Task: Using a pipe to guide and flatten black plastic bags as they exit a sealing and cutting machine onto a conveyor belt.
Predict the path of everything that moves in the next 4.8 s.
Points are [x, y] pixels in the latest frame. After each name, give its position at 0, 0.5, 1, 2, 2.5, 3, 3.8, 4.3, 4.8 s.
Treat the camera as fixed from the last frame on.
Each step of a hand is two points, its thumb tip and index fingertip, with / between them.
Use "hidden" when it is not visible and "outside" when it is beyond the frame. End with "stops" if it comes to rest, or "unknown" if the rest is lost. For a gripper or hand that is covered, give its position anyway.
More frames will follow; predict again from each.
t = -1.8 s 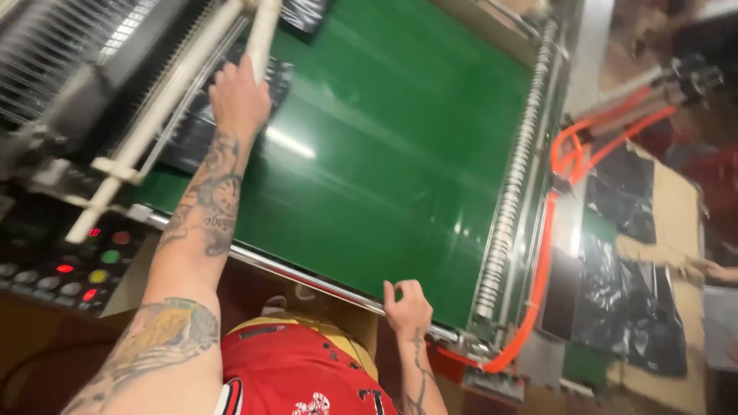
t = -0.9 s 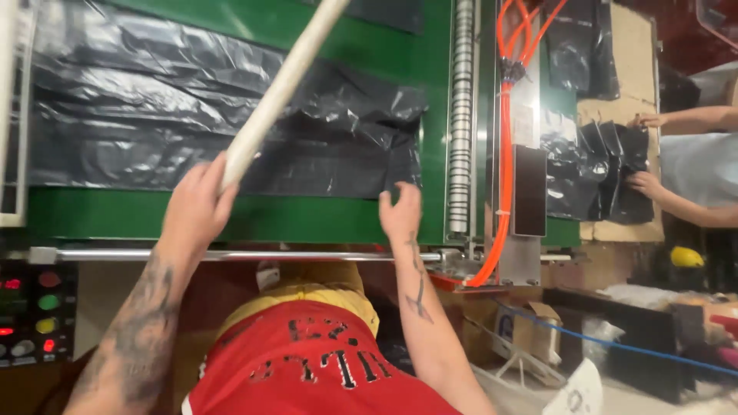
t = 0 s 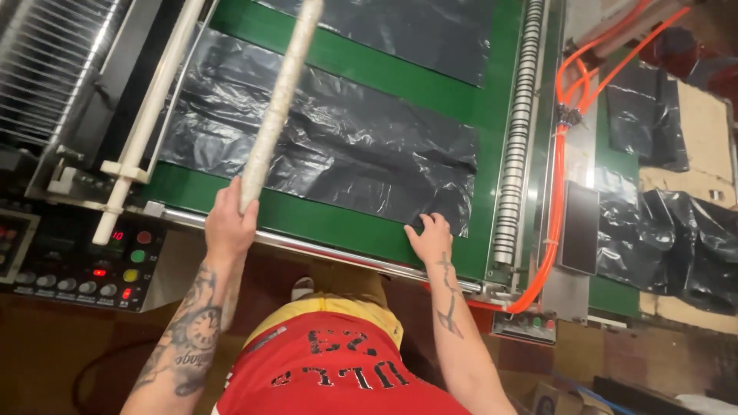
long white pipe: [265, 144] [217, 76] [419, 132] [203, 62] [379, 97] [367, 119] [211, 49] [426, 117] [357, 122]
black plastic bags: [317, 138] [351, 143] [321, 124] [337, 135] [315, 127] [318, 122] [349, 139] [326, 135] [312, 117]
left hand: [255, 204]/[238, 178] [228, 93]/[202, 63] [424, 130]/[419, 115] [214, 111]/[192, 93] [382, 113]/[371, 106] [342, 167]/[338, 143] [223, 79]/[202, 48] [435, 112]/[437, 108] [352, 129]/[348, 113]
right hand: [408, 227]/[421, 216] [413, 228]/[422, 215] [417, 228]/[423, 219] [407, 226]/[418, 211] [410, 228]/[416, 214] [407, 217]/[413, 225] [403, 225]/[414, 211] [406, 229]/[412, 237] [355, 241]/[365, 205]

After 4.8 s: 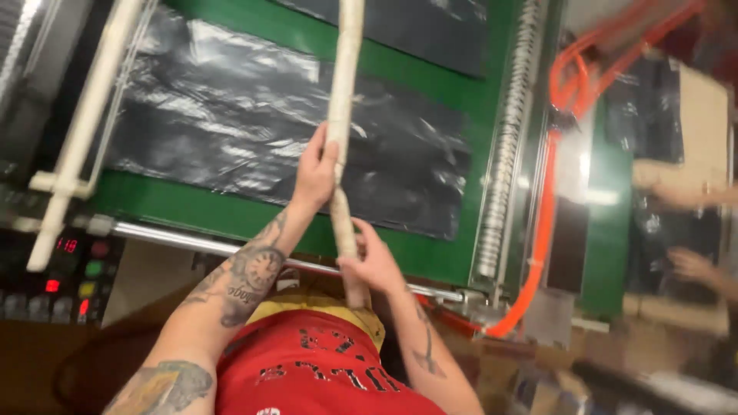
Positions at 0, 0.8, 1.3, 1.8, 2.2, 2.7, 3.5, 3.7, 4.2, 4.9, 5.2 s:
long white pipe: [339, 133] [216, 72] [441, 148] [344, 120] [243, 85] [353, 90] [300, 62] [236, 53] [259, 72] [382, 107] [278, 79]
black plastic bags: [288, 127] [292, 153] [281, 125] [267, 138] [268, 155] [298, 141] [285, 151] [284, 153] [261, 143] [276, 147] [259, 155]
left hand: [333, 141]/[330, 121] [206, 199]/[192, 180] [204, 202]/[196, 188] [219, 205]/[210, 194] [203, 196]/[188, 176] [200, 198]/[190, 174] [216, 194]/[201, 173] [210, 192]/[197, 175] [208, 194]/[198, 190] [209, 207]/[190, 189] [199, 195]/[177, 180]
right hand: [338, 260]/[350, 219] [217, 173]/[240, 144] [423, 191]/[424, 194] [327, 205]/[339, 179] [269, 188]/[276, 172] [326, 163]/[344, 154] [308, 169]/[318, 149] [265, 169]/[273, 151] [261, 158]/[272, 147] [363, 179]/[375, 174] [279, 175]/[297, 163]

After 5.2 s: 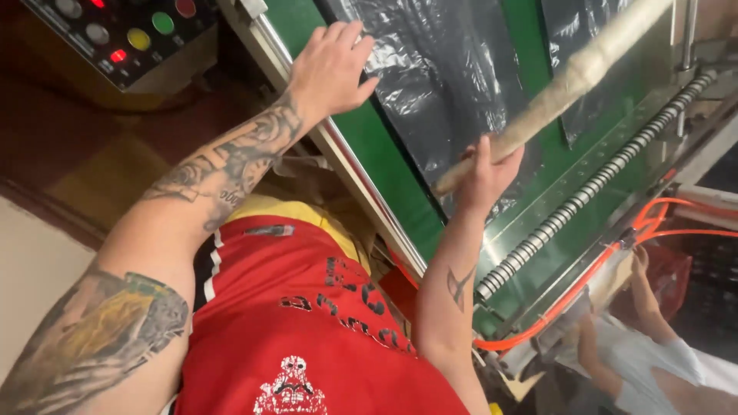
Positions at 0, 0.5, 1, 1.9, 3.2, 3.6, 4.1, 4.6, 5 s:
long white pipe: [580, 71] [535, 3] [540, 180] outside [547, 103] [529, 14] [501, 73] [544, 188] [596, 140]
black plastic bags: [444, 86] [439, 89] [418, 64] [451, 78] [475, 118] [449, 83] [444, 76] [434, 42] [478, 80]
left hand: [381, 79]/[369, 44] [378, 63]/[360, 50] [372, 67]/[361, 52] [370, 75]/[364, 59] [372, 79]/[367, 27] [378, 60]/[369, 33] [374, 68]/[375, 45] [371, 76]/[362, 55] [370, 76]/[362, 51]
right hand: [482, 135]/[497, 136] [451, 82]/[469, 69] [484, 189]/[487, 198] [454, 99]/[465, 92] [470, 154]/[486, 153] [455, 90]/[469, 82] [460, 87]/[467, 93] [485, 201]/[488, 205] [510, 180]/[520, 175]

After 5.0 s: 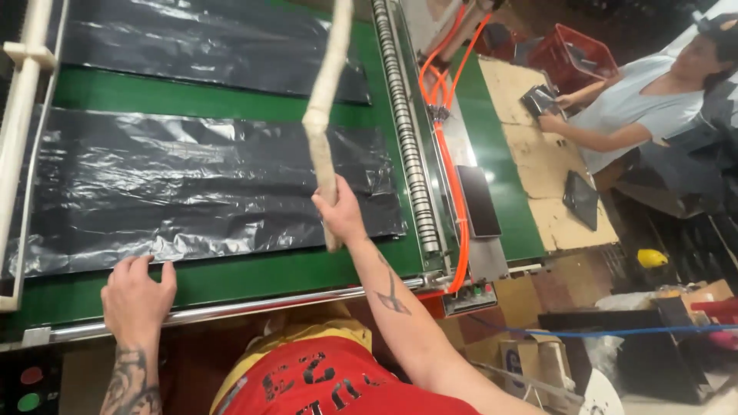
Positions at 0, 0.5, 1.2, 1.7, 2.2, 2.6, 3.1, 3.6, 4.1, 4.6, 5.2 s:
long white pipe: [316, 121] [213, 110] [303, 143] [319, 154] [271, 177] [202, 181] [255, 177] [349, 202] [345, 234] [318, 203] [150, 216]
black plastic bags: [213, 190] [213, 191] [525, 194] stops
black plastic bags: hidden hidden hidden hidden hidden hidden [176, 198] [207, 200] [223, 203] [198, 209] [196, 226]
left hand: [168, 266]/[149, 260] [154, 267]/[143, 259] [157, 269]/[144, 262] [147, 267]/[133, 268] [151, 265]/[150, 275] [138, 275]/[134, 274] [139, 275]/[135, 273] [148, 275]/[144, 272] [182, 277]/[153, 263] [177, 274]/[150, 260] [136, 277]/[109, 264]
right hand: [315, 197]/[319, 186] [249, 213]/[250, 184] [302, 235]/[308, 202] [303, 207]/[309, 198] [263, 190]/[257, 177] [197, 208]/[195, 198] [243, 179]/[240, 185] [342, 215]/[343, 215] [342, 242]/[344, 236] [321, 232]/[325, 202] [138, 212]/[137, 175]

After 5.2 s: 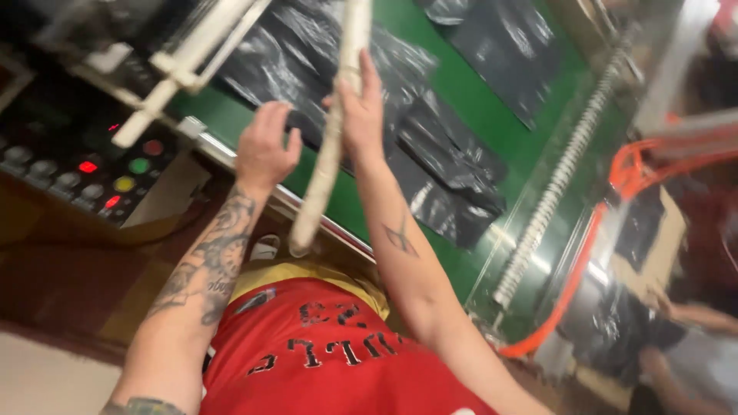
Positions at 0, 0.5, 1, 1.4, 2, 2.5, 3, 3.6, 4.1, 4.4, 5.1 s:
long white pipe: [346, 92] [510, 191] [455, 104] [342, 80] [476, 160] [507, 167] [415, 107] [461, 159] [512, 184] [473, 132] [408, 103]
black plastic bags: [369, 127] [352, 108] [362, 113] [357, 136] [366, 98] [352, 101] [376, 120] [367, 109] [388, 112] [385, 113] [378, 113]
left hand: [294, 130]/[289, 104] [297, 133]/[295, 116] [312, 146]/[300, 128] [304, 139]/[297, 124] [300, 138]/[299, 124] [313, 154]/[306, 131] [314, 136]/[306, 117] [312, 141]/[304, 121] [318, 142]/[309, 122] [313, 138]/[306, 119] [305, 135]/[301, 122]
right hand: [343, 82]/[364, 51] [499, 195]/[516, 184] [442, 143]/[462, 114] [352, 128]/[356, 84] [468, 168]/[489, 158] [495, 171]/[522, 160] [405, 121]/[418, 86] [458, 155]/[452, 161] [509, 183]/[527, 170] [467, 135]/[486, 109] [405, 101]/[420, 77]

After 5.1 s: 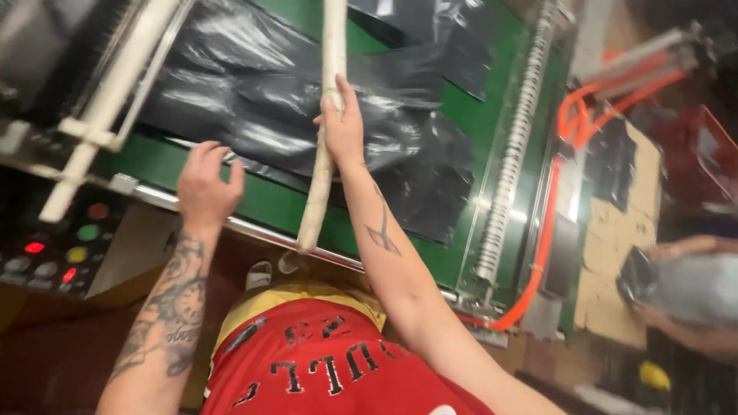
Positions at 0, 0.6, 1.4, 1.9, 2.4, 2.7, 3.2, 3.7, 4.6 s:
long white pipe: [332, 104] [453, 155] [273, 119] [412, 122] [450, 163] [397, 131] [298, 110] [457, 170] [213, 120]
black plastic bags: [306, 121] [283, 119] [282, 145] [292, 118] [302, 111] [303, 117] [314, 133] [307, 118] [321, 166]
left hand: [234, 161]/[227, 149] [241, 160]/[232, 148] [244, 161]/[233, 156] [236, 166]/[227, 157] [242, 161]/[237, 158] [240, 163]/[235, 158] [242, 164]/[236, 161] [240, 167]/[233, 166] [238, 134]/[213, 124]
right hand: [327, 102]/[338, 75] [448, 159]/[465, 143] [288, 144]/[273, 104] [401, 149]/[412, 139] [448, 166]/[463, 154] [395, 146]/[414, 121] [298, 118]/[309, 86] [449, 175]/[466, 171] [300, 219]/[300, 195]

